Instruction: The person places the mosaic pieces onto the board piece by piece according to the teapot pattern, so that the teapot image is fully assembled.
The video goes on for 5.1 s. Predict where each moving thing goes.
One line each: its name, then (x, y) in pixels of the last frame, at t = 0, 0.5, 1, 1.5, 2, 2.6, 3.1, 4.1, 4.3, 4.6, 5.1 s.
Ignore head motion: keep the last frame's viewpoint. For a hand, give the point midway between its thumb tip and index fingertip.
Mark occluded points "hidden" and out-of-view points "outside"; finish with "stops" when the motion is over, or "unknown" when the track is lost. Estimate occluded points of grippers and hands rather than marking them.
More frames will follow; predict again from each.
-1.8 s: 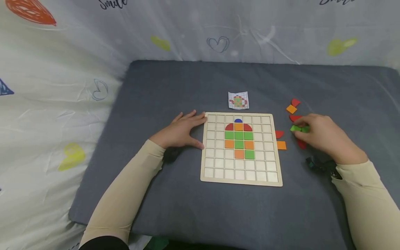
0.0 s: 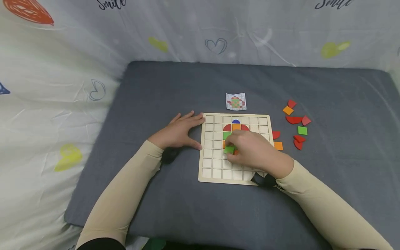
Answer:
orange square tile: (278, 146) (278, 146) (278, 146) (278, 146) (278, 146) (278, 146) (279, 148) (251, 159) (248, 163) stops
right hand: (228, 152) (225, 156) (224, 156) (232, 153) (260, 142) (277, 144) (278, 149) (252, 162) (248, 165) stops

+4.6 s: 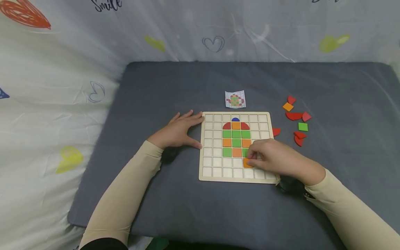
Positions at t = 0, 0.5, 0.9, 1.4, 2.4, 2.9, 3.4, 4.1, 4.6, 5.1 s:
green square tile: (303, 127) (303, 127) (303, 127) (301, 126) (299, 129) (277, 137) (248, 153) (237, 161) stops
right hand: (247, 164) (248, 164) (262, 150) (298, 128) (300, 130) (278, 141) (249, 156) (237, 162) (238, 161) (259, 134)

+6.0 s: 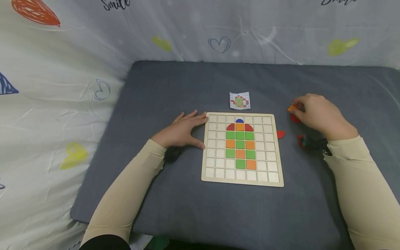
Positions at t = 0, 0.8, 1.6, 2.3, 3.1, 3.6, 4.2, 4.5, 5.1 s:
orange square tile: (292, 109) (291, 110) (282, 112) (257, 127) (231, 158) (230, 164) stops
right hand: (290, 110) (291, 109) (283, 110) (257, 128) (232, 160) (231, 164) (231, 162) (246, 150) (280, 138)

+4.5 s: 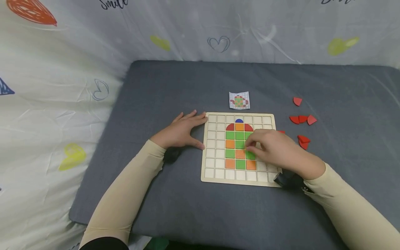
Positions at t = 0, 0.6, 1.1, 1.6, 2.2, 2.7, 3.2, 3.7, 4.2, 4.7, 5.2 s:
red quarter-circle tile: (281, 132) (280, 134) (280, 135) (279, 132) (276, 131) (263, 136) (259, 137) stops
right hand: (246, 150) (280, 138) (278, 137) (277, 133) (274, 129) (261, 134) (256, 135) (254, 136) (259, 134) (280, 123) (293, 119)

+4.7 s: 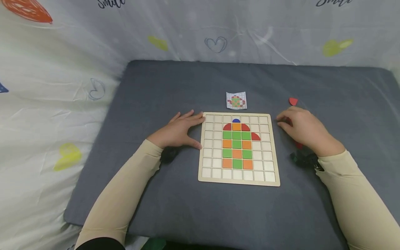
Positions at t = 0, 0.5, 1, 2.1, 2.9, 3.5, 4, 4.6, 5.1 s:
red quarter-circle tile: (292, 119) (294, 119) (295, 120) (272, 138) (266, 147) stops
right hand: (277, 123) (289, 119) (292, 121) (271, 136) (264, 145) (277, 141) (297, 145) (293, 139) (289, 144)

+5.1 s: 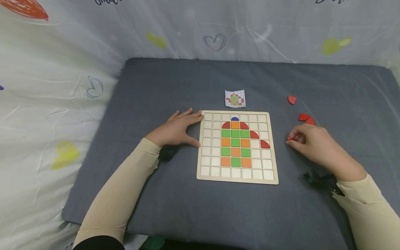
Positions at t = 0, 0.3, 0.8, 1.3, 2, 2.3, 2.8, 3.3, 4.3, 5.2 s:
red quarter-circle tile: (291, 139) (283, 141) (266, 152) (265, 152) (265, 153) (265, 153) (265, 153) (265, 153) hidden hidden
red quarter-circle tile: (297, 142) (297, 142) (297, 142) (297, 142) (297, 141) (297, 141) (298, 141) (291, 145) (260, 164) (256, 164)
right hand: (287, 142) (280, 144) (267, 158) (266, 161) (271, 154) (285, 147) (292, 144) (287, 147) (256, 168) (257, 165)

